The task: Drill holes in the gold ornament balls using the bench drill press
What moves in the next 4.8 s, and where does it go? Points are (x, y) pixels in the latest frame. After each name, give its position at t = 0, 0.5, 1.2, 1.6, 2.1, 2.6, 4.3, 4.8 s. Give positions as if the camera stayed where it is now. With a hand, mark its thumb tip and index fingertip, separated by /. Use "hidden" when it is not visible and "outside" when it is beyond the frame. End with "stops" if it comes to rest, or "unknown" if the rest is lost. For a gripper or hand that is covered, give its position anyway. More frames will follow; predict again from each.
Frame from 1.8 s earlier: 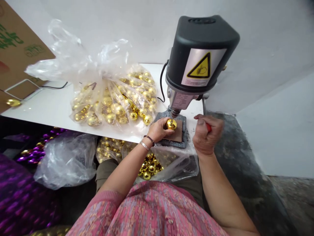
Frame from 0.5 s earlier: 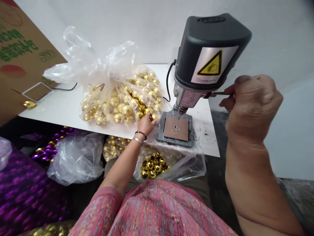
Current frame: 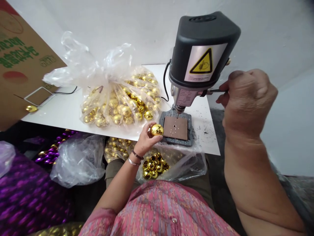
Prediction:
drill press lever with red grip: (221, 91) (225, 85) (225, 87) (222, 90) (216, 112) (216, 110) hidden hidden
gold ornament ball: (157, 130) (170, 122) (173, 122) (176, 123) (176, 123) (176, 124) hidden hidden
gold ornament ball: (148, 115) (148, 115) (148, 115) (148, 115) (148, 115) (148, 115) (171, 121) (174, 121)
left hand: (161, 136)/(156, 124) (174, 128)/(170, 119) (176, 128)/(174, 118) (178, 129)/(176, 118) (178, 130)/(177, 119) (178, 130)/(177, 119) (173, 122)/(170, 120) (177, 125)/(173, 118)
right hand: (235, 74)/(228, 91) (240, 57)/(227, 83) (239, 55)/(233, 83) (231, 78)/(228, 94) (211, 114)/(209, 112) (213, 110)/(210, 111) unknown

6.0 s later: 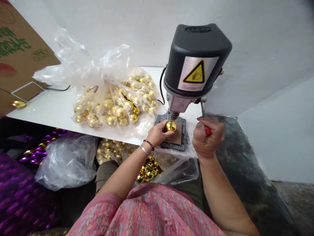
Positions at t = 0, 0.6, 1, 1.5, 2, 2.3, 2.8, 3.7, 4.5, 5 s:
drill press lever with red grip: (205, 121) (218, 94) (216, 97) (214, 98) (217, 95) (215, 83) (215, 84) (209, 118) (211, 111) (214, 99)
gold ornament ball: (171, 127) (164, 144) hidden hidden hidden hidden hidden hidden hidden hidden
gold ornament ball: (133, 119) (133, 119) (137, 121) (142, 123) (153, 127) (160, 126) (167, 126) (170, 127) (171, 127) hidden
left hand: (172, 133)/(170, 122) (166, 149)/(164, 135) (133, 119)/(136, 115) (143, 123)/(143, 118) (156, 130)/(155, 120) (165, 128)/(161, 119) (171, 131)/(168, 121) (173, 133)/(172, 124) (173, 133)/(172, 123) (149, 133)/(150, 126)
right hand: (197, 125)/(197, 122) (232, 72)/(223, 88) (230, 78)/(222, 93) (230, 81)/(222, 96) (234, 69)/(222, 86) (233, 42)/(218, 66) (239, 40)/(219, 66) (204, 121)/(203, 120) (213, 112)/(210, 113) (226, 86)/(222, 95)

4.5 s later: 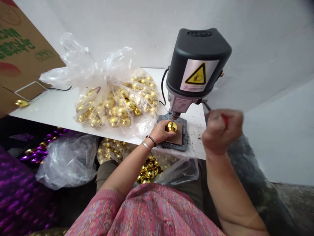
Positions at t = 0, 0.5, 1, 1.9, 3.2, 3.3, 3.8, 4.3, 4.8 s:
drill press lever with red grip: (211, 111) (214, 100) (212, 101) (213, 101) (212, 111) (209, 116) (206, 119) (211, 101) (214, 100)
gold ornament ball: hidden hidden hidden (163, 127) (171, 127) (171, 127) (171, 128) (171, 127) (157, 150)
left hand: (174, 134)/(173, 123) (150, 133)/(151, 127) (141, 112)/(137, 108) (168, 131)/(163, 125) (173, 133)/(171, 122) (173, 134)/(171, 122) (173, 133)/(171, 122) (173, 134)/(171, 123) (159, 159)/(159, 142)
right hand: (213, 112)/(210, 113) (225, 87)/(221, 96) (223, 92)/(218, 101) (230, 88)/(222, 100) (211, 114)/(210, 116) (208, 120)/(206, 119) (202, 124)/(201, 119) (219, 99)/(215, 105) (228, 88)/(216, 96)

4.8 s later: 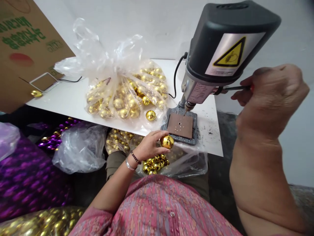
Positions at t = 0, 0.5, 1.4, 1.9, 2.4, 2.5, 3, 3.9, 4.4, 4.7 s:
drill press lever with red grip: (239, 88) (237, 90) (243, 72) (240, 72) (243, 71) (246, 75) (232, 107) (234, 93) (237, 86) (238, 88)
gold ornament ball: (151, 116) (151, 115) (172, 119) (176, 117) (180, 120) (180, 121) (181, 121) (181, 120) (162, 148) hidden
left hand: (170, 150)/(169, 134) (152, 113)/(151, 109) (178, 119)/(172, 113) (182, 120)/(179, 115) (183, 127)/(183, 113) (183, 127)/(182, 113) (182, 127)/(183, 115) (183, 127)/(183, 115) (162, 129)/(162, 120) (163, 105)/(162, 103)
right hand: (259, 73)/(243, 83) (253, 76)/(248, 88) (264, 32)/(251, 51) (277, 18)/(250, 50) (274, 22)/(253, 50) (271, 33)/(254, 59) (229, 109)/(224, 110) (244, 92)/(236, 99) (257, 68)/(250, 82) (255, 73)/(247, 88)

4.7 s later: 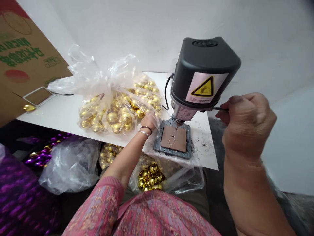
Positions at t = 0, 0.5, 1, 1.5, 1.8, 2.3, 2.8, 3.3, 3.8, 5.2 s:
drill press lever with red grip: (220, 109) (221, 109) (224, 104) (225, 97) (225, 98) (226, 105) (215, 126) (208, 130) (221, 109) (225, 99)
gold ornament ball: hidden (148, 131) (170, 131) (172, 131) (172, 131) (174, 133) (175, 133) (175, 134) (173, 137) hidden
gold ornament ball: hidden (143, 120) (143, 120) (143, 120) (143, 120) (143, 120) (143, 120) (143, 120) (143, 120) (166, 134)
left hand: (157, 118)/(156, 115) (148, 128)/(149, 128) (173, 134)/(172, 130) (174, 132)/(173, 131) (174, 134)/(172, 129) (176, 139)/(174, 127) (177, 139)/(176, 129) (177, 139)/(176, 129) (175, 145)/(174, 133) (168, 137)/(167, 130)
right hand: (232, 98)/(228, 109) (232, 98)/(226, 109) (239, 82)/(230, 99) (256, 52)/(227, 83) (255, 49)/(228, 83) (238, 81)/(235, 99) (212, 129)/(211, 128) (202, 133)/(204, 131) (236, 95)/(230, 110) (243, 71)/(234, 88)

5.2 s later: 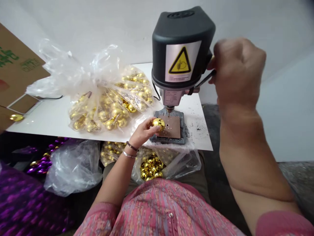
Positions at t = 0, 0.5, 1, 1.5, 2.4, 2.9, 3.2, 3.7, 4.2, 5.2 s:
drill press lever with red grip: (208, 77) (205, 72) (208, 74) (202, 107) (206, 84) (206, 84) (205, 86) (206, 87) (206, 86) (208, 77)
gold ornament ball: (158, 125) (165, 122) (168, 122) (168, 123) (168, 124) hidden hidden hidden hidden hidden
gold ornament ball: hidden hidden hidden hidden hidden hidden hidden (144, 128) (159, 128) (167, 122)
left hand: (161, 127)/(159, 121) (168, 126)/(164, 117) (171, 128)/(167, 116) (171, 128)/(169, 117) (171, 130)/(169, 119) (134, 116)/(135, 112) (137, 111)/(135, 106) (139, 125)/(143, 121) (163, 132)/(160, 121) (171, 126)/(168, 116)
right hand: (222, 43)/(215, 64) (225, 21)/(207, 54) (217, 34)/(215, 60) (199, 112)/(199, 111) (219, 64)/(213, 80) (220, 58)/(212, 76) (216, 68)/(212, 84) (218, 69)/(213, 83) (218, 63)/(214, 83) (223, 31)/(209, 64)

